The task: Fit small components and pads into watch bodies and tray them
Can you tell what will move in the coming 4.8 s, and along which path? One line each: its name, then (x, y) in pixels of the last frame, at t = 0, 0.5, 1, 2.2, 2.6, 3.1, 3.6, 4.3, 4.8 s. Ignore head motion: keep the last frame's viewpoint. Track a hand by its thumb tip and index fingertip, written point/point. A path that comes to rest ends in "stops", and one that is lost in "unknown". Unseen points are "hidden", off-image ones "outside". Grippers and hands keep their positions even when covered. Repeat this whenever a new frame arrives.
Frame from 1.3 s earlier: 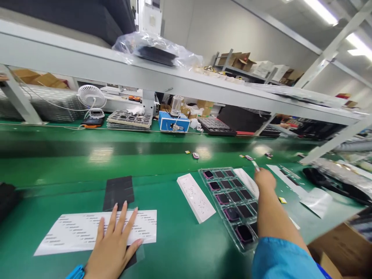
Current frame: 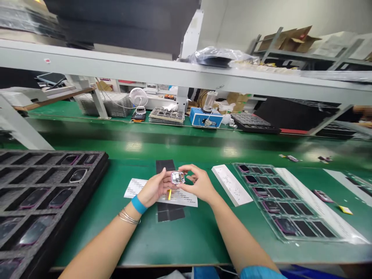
purple watch body with yellow battery: (178, 178) (176, 184) (171, 180) (170, 180) (170, 180) (173, 183) (171, 182) (171, 180) (173, 183)
metal tweezers: hidden hidden hidden hidden hidden (238, 166) (187, 180) (210, 166) (203, 171)
left hand: (167, 168)/(177, 174) (175, 181)/(182, 176) (176, 182)/(180, 175) (173, 180)/(176, 173) (175, 180)/(176, 173) (177, 181)/(177, 177) (175, 184)/(177, 174) (175, 181)/(175, 173) (176, 185)/(176, 173)
right hand: (179, 186)/(178, 171) (180, 180)/(179, 173) (178, 181)/(176, 182) (173, 185)/(173, 183) (174, 184)/(174, 184) (234, 169)/(230, 167) (178, 180)/(177, 181) (203, 168)/(198, 166) (198, 170)/(194, 168)

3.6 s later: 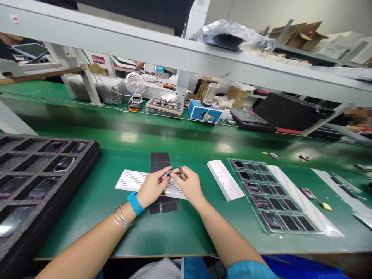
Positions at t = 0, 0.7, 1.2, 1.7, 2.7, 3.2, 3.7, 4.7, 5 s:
metal tweezers: (182, 174) (207, 160) (199, 165) (181, 177) (179, 181) (178, 182) (177, 182) (190, 170) (184, 173)
left hand: (169, 177)/(172, 167) (169, 174)/(170, 166) (170, 178)/(171, 166) (171, 179)/(171, 168) (171, 179)/(177, 174) (169, 178)/(175, 171) (168, 177)/(174, 170) (173, 178)/(173, 163) (176, 184)/(177, 175)
right hand: (173, 174)/(171, 174) (199, 163)/(195, 160) (194, 164)/(190, 162) (177, 176)/(175, 175) (177, 177)/(170, 178) (175, 178)/(168, 175) (174, 177)/(167, 174) (176, 173)/(175, 169) (173, 172)/(172, 174)

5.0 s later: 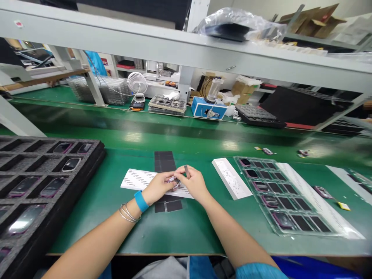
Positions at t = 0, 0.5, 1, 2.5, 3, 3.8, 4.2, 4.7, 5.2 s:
purple watch body with yellow battery: (174, 181) (168, 174) (178, 188) (182, 190) (168, 167) stops
metal tweezers: (188, 172) (203, 166) (204, 171) (204, 167) (194, 171) (194, 172) (194, 172) (206, 170) (182, 178)
left hand: (180, 183)/(181, 173) (172, 173)/(175, 169) (185, 188)/(188, 183) (190, 191)/(191, 184) (170, 164)/(171, 156) (170, 164)/(171, 157) (170, 166)/(170, 157) (173, 168)/(170, 157) (174, 169)/(171, 158)
right hand: (177, 171)/(176, 173) (205, 152)/(196, 163) (197, 178)/(198, 174) (198, 170)/(199, 168) (182, 168)/(184, 168) (180, 170)/(182, 168) (179, 170)/(181, 169) (193, 165)/(193, 162) (173, 177)/(174, 165)

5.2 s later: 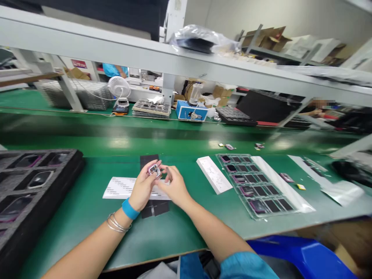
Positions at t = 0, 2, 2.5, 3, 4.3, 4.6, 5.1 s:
purple watch body with yellow battery: (155, 170) (294, 187) stops
purple watch body with yellow battery: (230, 146) (223, 144) (175, 153) (142, 177) (143, 178) (144, 179) (145, 184)
left hand: (158, 172)/(156, 161) (154, 170)/(151, 160) (148, 165)/(145, 155) (153, 177)/(151, 176) (152, 179)/(156, 174) (153, 181)/(157, 173) (157, 180)/(160, 175)
right hand: (159, 180)/(159, 168) (220, 148)/(224, 148) (181, 157)/(175, 150) (152, 178)/(152, 170) (150, 183)/(150, 179) (152, 183)/(149, 181) (155, 177)/(152, 178)

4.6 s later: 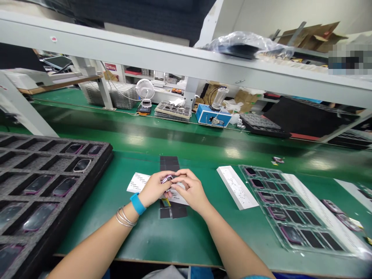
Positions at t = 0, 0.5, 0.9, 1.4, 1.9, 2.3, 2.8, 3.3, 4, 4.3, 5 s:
purple watch body with yellow battery: (169, 180) (170, 185) (171, 187) (171, 187) (171, 186) (171, 184) stops
metal tweezers: hidden (186, 182) (186, 182) (183, 186) (209, 168) (240, 170) (187, 178) (187, 178) (185, 182) stops
right hand: (174, 184)/(171, 182) (177, 180)/(174, 179) (178, 178)/(176, 178) (179, 181)/(173, 179) (205, 167)/(200, 165) (238, 173)/(233, 172) (176, 180)/(175, 180) (177, 182)/(176, 180) (182, 179)/(177, 179) stops

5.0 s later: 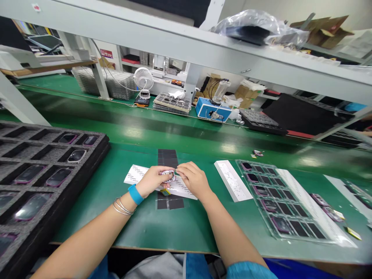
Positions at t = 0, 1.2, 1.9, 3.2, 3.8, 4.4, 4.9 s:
purple watch body with yellow battery: (168, 175) (167, 174) (171, 175) (171, 172) (168, 171) (175, 190) (185, 194)
metal tweezers: (183, 175) (179, 176) (190, 168) (191, 166) (201, 169) (204, 168) (206, 171)
left hand: (176, 175)/(176, 170) (171, 173)/(178, 168) (174, 175)/(174, 156) (171, 169)/(176, 163) (170, 170)/(171, 165) (182, 191)/(185, 183) (193, 194)/(193, 182)
right hand: (179, 172)/(175, 172) (174, 173)/(169, 171) (177, 170)/(176, 168) (181, 165)/(175, 165) (194, 158)/(188, 157) (201, 166)/(201, 167) (201, 177)/(201, 173)

